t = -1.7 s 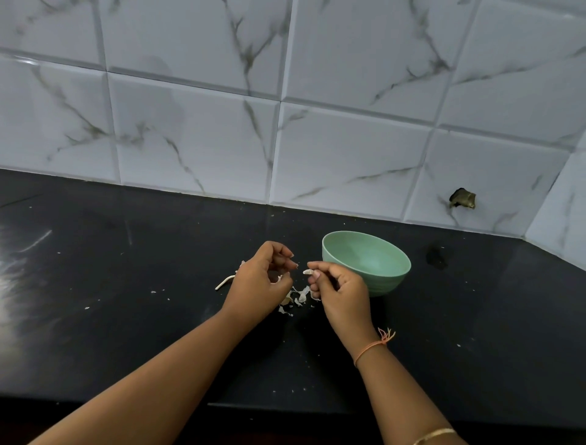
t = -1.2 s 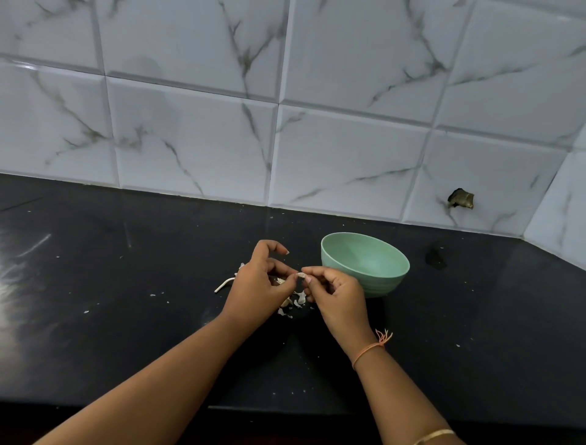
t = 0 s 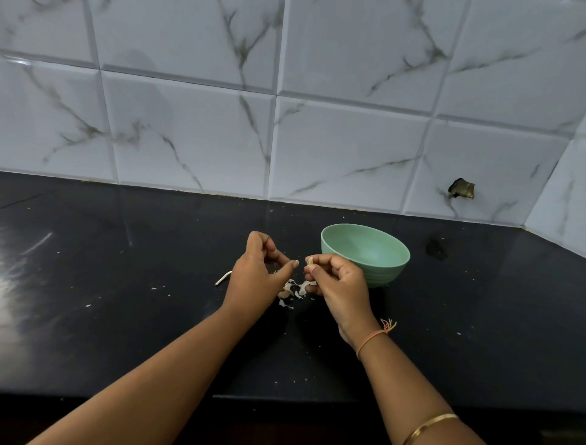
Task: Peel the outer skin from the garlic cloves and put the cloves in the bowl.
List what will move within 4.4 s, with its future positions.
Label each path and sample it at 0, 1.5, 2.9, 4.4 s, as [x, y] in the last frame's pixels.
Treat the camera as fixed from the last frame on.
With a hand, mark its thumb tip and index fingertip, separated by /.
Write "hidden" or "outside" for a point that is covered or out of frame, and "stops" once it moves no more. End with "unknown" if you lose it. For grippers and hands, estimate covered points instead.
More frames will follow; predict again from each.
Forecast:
small garlic clove: [309, 261] [301, 266] [299, 268] [299, 271]
right hand: [310, 265]/[305, 260] [299, 273]/[296, 260] stops

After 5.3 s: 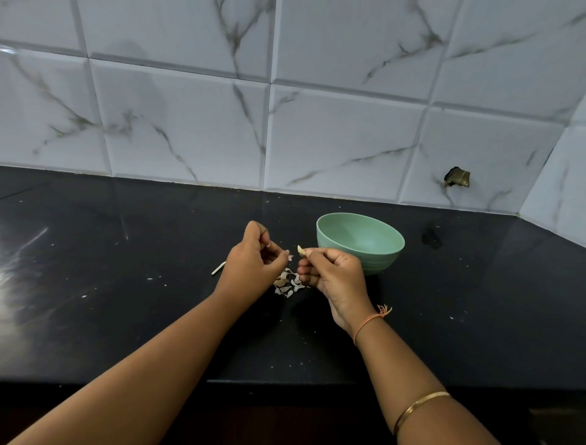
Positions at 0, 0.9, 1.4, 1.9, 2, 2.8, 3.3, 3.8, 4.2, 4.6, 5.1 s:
left hand: [284, 252]/[268, 244] [294, 250]/[271, 244] [293, 254]/[272, 246] [292, 255]/[271, 245] [289, 253]/[270, 244] [295, 255]/[274, 244] [289, 248]/[267, 239] [297, 256]/[276, 246] [295, 259]/[275, 248] [293, 258]/[271, 246] [283, 250]/[261, 240]

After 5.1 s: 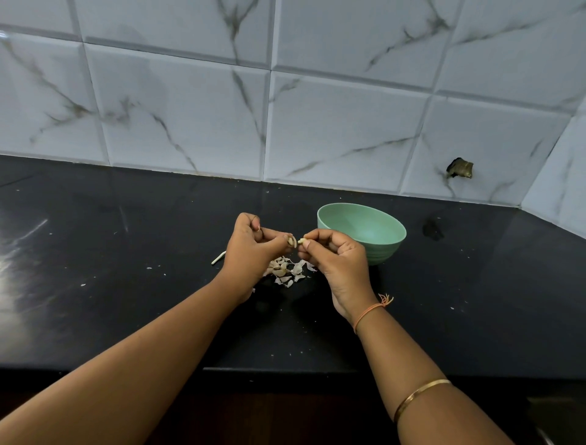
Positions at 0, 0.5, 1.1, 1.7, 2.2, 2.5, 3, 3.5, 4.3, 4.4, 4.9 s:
small garlic clove: [302, 241] [307, 239] [323, 221] hidden hidden hidden hidden hidden hidden hidden hidden
plump garlic clove: hidden hidden hidden hidden hidden [279, 266] [299, 247] [297, 247] hidden hidden hidden
left hand: [284, 239]/[261, 229] [291, 241]/[270, 234] [301, 253]/[282, 233] [282, 239]/[265, 224] [270, 233]/[259, 220] [268, 232]/[258, 219] [299, 248]/[284, 226] [289, 239]/[278, 222] [280, 232]/[270, 218] stops
right hand: [302, 243]/[303, 238] [306, 239]/[308, 237] [323, 225]/[325, 219] [361, 214]/[350, 209] [287, 262]/[280, 261] [284, 273]/[279, 269] [299, 249]/[295, 246] [299, 243]/[301, 233] [307, 260]/[310, 262] [306, 229]/[309, 234] [300, 222]/[300, 228]

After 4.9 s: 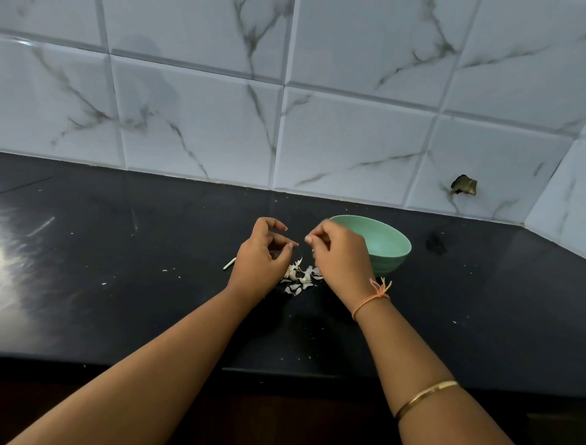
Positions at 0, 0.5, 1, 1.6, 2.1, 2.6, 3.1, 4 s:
left hand: [292, 243]/[285, 227] [297, 251]/[282, 244] [300, 257]/[284, 249] [300, 257]/[282, 248] [294, 255]/[279, 243] [292, 249]/[274, 240] [282, 249]/[270, 239] [303, 253]/[282, 245]
right hand: [311, 233]/[310, 239] [307, 256]/[302, 251] [308, 261]/[303, 256] [310, 260]/[303, 254] [306, 258]/[297, 256] [303, 258]/[294, 250] [314, 248]/[313, 242] [305, 259]/[308, 253]

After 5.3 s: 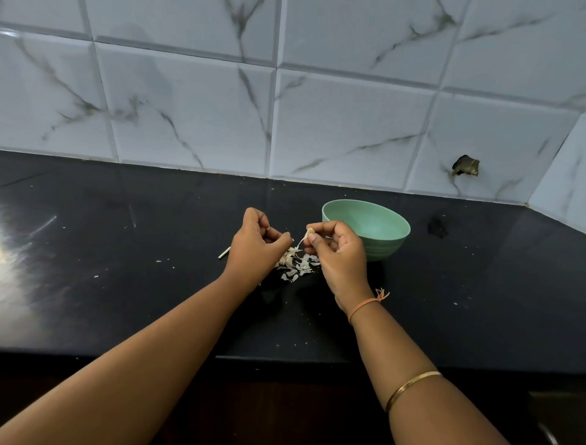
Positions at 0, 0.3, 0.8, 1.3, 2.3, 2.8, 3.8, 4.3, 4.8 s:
plump garlic clove: [309, 232] [305, 235] [304, 239] [298, 242] [305, 234] [301, 240] [309, 232] [300, 235] [298, 236]
left hand: [288, 232]/[269, 226] [298, 239]/[277, 227] [297, 239]/[275, 228] [294, 243]/[270, 229] [298, 233]/[272, 226] [294, 238]/[271, 228] [299, 236]/[275, 229] [291, 236]/[270, 229] [290, 236]/[269, 227]
right hand: [310, 236]/[309, 229] [300, 242]/[306, 230] [304, 247]/[303, 239] [300, 249]/[297, 241] [302, 240]/[301, 229] [298, 246]/[296, 235] [307, 238]/[307, 226] [297, 243]/[300, 230] [300, 240]/[300, 234]

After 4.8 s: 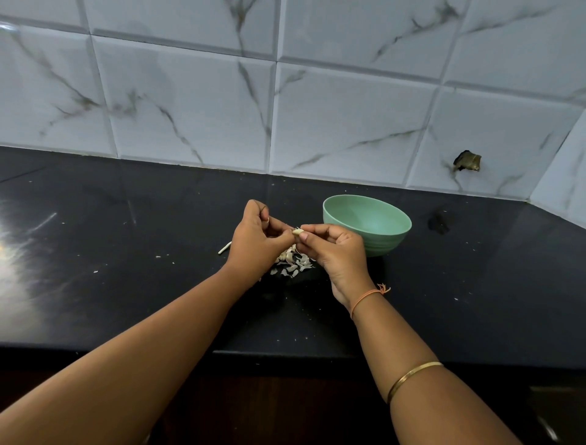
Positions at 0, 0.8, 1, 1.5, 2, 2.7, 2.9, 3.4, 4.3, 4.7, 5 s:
plump garlic clove: [299, 231] [301, 231] [303, 233] [299, 231] [338, 189] hidden hidden hidden hidden hidden hidden
pale garlic clove: hidden hidden hidden hidden hidden hidden hidden [289, 255] [296, 242] [299, 235] [298, 230]
left hand: [291, 232]/[269, 222] [288, 225]/[267, 220] [286, 228]/[268, 219] [288, 224]/[267, 219] [270, 214]/[250, 215] [271, 212]/[256, 207] [271, 212]/[262, 204] [276, 214]/[267, 205] [276, 214]/[267, 205] [294, 230]/[286, 214] [297, 228]/[283, 211]
right hand: [301, 236]/[300, 229] [299, 235]/[304, 229] [295, 239]/[307, 228] [300, 231]/[297, 229] [342, 186]/[341, 191] [319, 203]/[315, 203] [294, 238]/[291, 235] [290, 254]/[282, 245] [310, 260]/[305, 260] [302, 237]/[298, 227] [301, 233]/[295, 225]

